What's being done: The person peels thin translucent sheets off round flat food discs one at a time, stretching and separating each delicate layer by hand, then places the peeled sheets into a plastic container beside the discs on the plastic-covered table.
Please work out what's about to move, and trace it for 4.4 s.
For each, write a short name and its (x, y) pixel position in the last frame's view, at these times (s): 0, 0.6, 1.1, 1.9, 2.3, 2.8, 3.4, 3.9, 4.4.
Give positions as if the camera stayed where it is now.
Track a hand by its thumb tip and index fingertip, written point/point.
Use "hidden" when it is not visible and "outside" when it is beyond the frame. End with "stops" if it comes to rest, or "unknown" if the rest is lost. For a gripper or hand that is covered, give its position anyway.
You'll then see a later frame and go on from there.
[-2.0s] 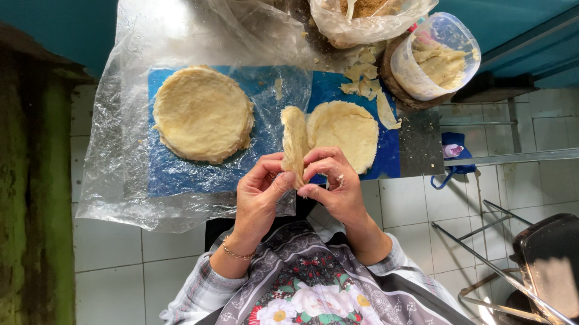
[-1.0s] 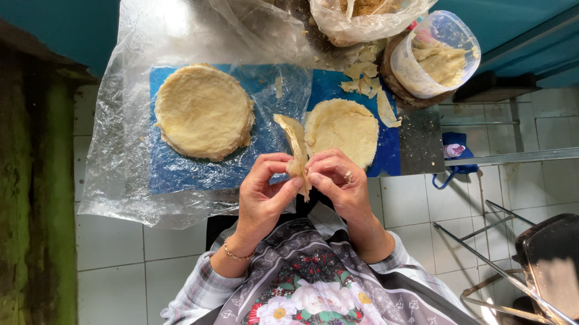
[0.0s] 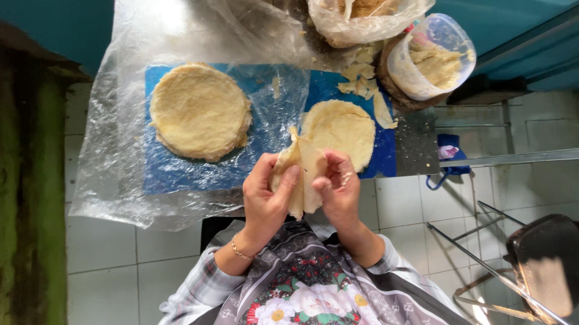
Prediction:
layered round dough disc: (291, 172) (236, 183) (214, 181) (294, 163) (283, 157) (295, 137) (298, 145) stops
thin translucent dough sheet: (312, 172) (371, 143) (341, 130) stops
left hand: (296, 170)/(292, 162) (212, 179)/(207, 172) (204, 176)/(198, 168) (288, 163)/(292, 145) (294, 170)/(290, 162) (304, 168)/(304, 161) (294, 172)/(295, 170) (297, 173)/(297, 169) (303, 179)/(299, 175)
right hand: (314, 178)/(322, 156) (416, 129)/(413, 128) (338, 153)/(334, 140) (305, 189)/(312, 170) (305, 177)/(310, 163) (311, 173)/(318, 160) (313, 171)/(310, 167) (309, 175)/(310, 165) (310, 168)/(310, 163)

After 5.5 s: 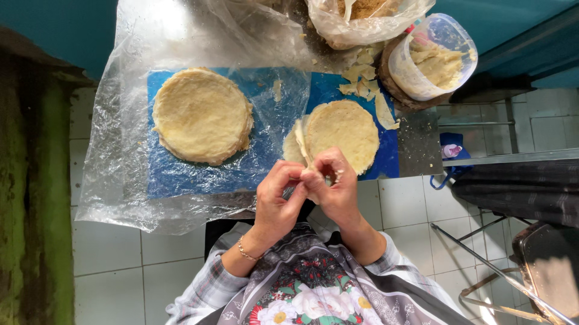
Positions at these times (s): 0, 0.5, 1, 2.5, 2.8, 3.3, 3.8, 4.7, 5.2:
layered round dough disc: (299, 149) (298, 171) (284, 180) (267, 168) (292, 166) (291, 162) (287, 166) (297, 187) (299, 178)
thin translucent dough sheet: hidden (311, 168) (324, 173) (341, 134) stops
left hand: (308, 183)/(306, 177) (298, 165)/(298, 164) (277, 173)/(279, 170) (272, 170)/(272, 158) (298, 181)/(298, 160) (294, 184)/(293, 171) (296, 186)/(294, 174) (295, 177)/(294, 171) (291, 178)/(291, 177)
right hand: (310, 172)/(318, 168) (321, 165)/(323, 152) (341, 158)/(341, 154) (321, 167)/(328, 155) (305, 200)/(314, 181) (305, 187)/(309, 179) (307, 192)/(309, 184) (327, 179)/(324, 173) (325, 169)/(322, 164)

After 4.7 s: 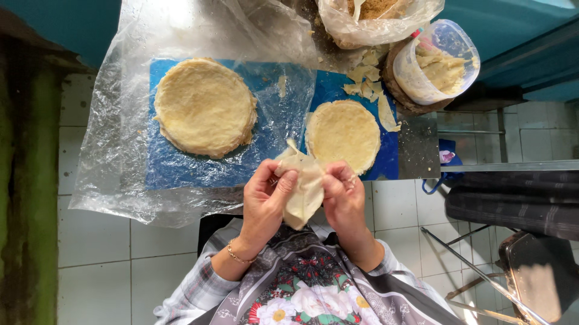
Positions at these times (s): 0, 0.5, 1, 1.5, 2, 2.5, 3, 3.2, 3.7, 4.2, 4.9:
layered round dough disc: (297, 185) (299, 176) (295, 185) (237, 184) (219, 182) (285, 178) (342, 172) (354, 156) (341, 140) (340, 140) (346, 134)
thin translucent dough sheet: hidden (314, 175) (330, 179) (387, 149) (347, 125) (365, 125) (365, 125) (365, 125) hidden hidden hidden
left hand: (296, 175)/(295, 169) (292, 175)/(292, 174) (273, 173)/(268, 173) (202, 172)/(200, 171) (196, 171)/(191, 168) (287, 163)/(286, 159) (326, 165)/(326, 150) (329, 135)/(328, 119) (313, 135)/(316, 118) (312, 141)/(312, 122) (189, 146)/(180, 134)
right hand: (327, 178)/(324, 172) (326, 168)/(323, 163) (343, 162)/(340, 163) (423, 123)/(419, 125) (332, 152)/(335, 140) (320, 180)/(331, 155) (365, 164)/(362, 160) (378, 138)/(377, 132) (363, 129)/(372, 114) (360, 131)/(367, 124) (229, 144)/(215, 132)

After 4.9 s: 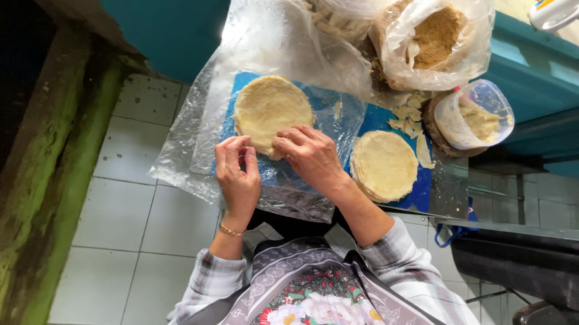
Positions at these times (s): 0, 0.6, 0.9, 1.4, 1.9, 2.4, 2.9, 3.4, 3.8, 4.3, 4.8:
layered round dough disc: (272, 114) (271, 113) (272, 113) (269, 105) (308, 66) (306, 159) (333, 172) (344, 170) (359, 166) (365, 162) (340, 166)
left hand: (250, 149)/(247, 138) (274, 154)/(270, 144) (276, 145)/(273, 142) (269, 134)/(260, 112) (271, 134)/(269, 114) (259, 137)/(301, 127) (305, 178)/(319, 142) (320, 159)/(327, 135) (327, 164)/(325, 142) (326, 164)/(331, 144) (315, 188)/(315, 172)
right hand: (283, 154)/(275, 142) (287, 140)/(286, 133) (289, 143)/(290, 138) (282, 125)/(280, 116) (338, 44)/(331, 43) (331, 197)/(312, 184) (321, 197)/(331, 179) (377, 175)/(383, 169) (358, 183)/(362, 179) (347, 188)/(352, 185) (329, 191)/(332, 185)

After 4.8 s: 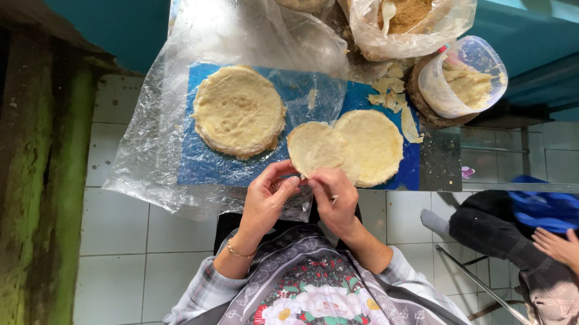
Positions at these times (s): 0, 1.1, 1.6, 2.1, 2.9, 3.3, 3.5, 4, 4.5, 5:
layered round dough disc: (319, 152) (297, 143) (299, 148) (303, 153) (300, 167) (291, 156) (288, 158) (283, 158) (298, 158) (317, 164)
thin translucent dough sheet: hidden hidden hidden hidden (340, 169) (357, 153) (356, 153) (358, 152) (362, 151) (357, 145)
left hand: (296, 179)/(296, 160) (300, 185)/(271, 144) (295, 182)/(275, 146) (300, 168)/(300, 158) (283, 172)/(281, 165) (267, 164)/(263, 156) (264, 163)/(261, 155) (256, 158)/(253, 153) (270, 155)/(275, 145) (277, 162)/(296, 149)
right hand: (311, 179)/(314, 173) (307, 182)/(311, 172) (312, 173)/(314, 169) (316, 165)/(319, 155) (349, 148)/(352, 143) (378, 131)/(382, 130) (381, 133)/(387, 131) (380, 130)/(387, 126) (382, 131)/(395, 118) (348, 165)/(348, 153)

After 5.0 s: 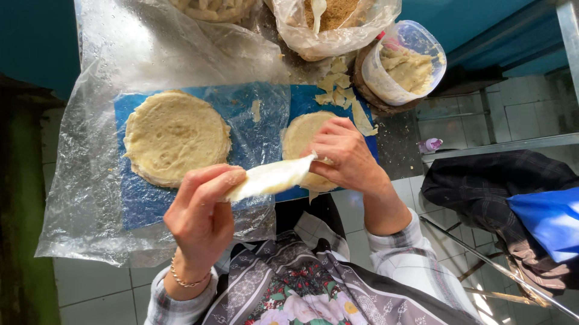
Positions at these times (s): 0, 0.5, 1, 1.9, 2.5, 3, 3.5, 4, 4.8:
layered round dough disc: (270, 179) (205, 200) (225, 196) (254, 193) (253, 171) (259, 165) (261, 166) (255, 163) (255, 160)
thin translucent dough sheet: (310, 149) (340, 180) (323, 150) stops
left hand: (223, 187)/(237, 173) (167, 210)/(172, 189) (199, 190)/(198, 176) (248, 176)/(255, 172) (234, 188)/(240, 176) (247, 198)/(243, 182) (262, 200)/(249, 188) (267, 202)/(257, 198) (257, 200)/(256, 194)
right hand: (306, 169)/(304, 158) (336, 151)/(340, 141) (334, 133)/(331, 126) (293, 192)/(302, 158) (264, 164)/(274, 146) (258, 200)/(259, 192) (271, 184)/(269, 181) (270, 195)/(267, 191) (266, 199)/(266, 193)

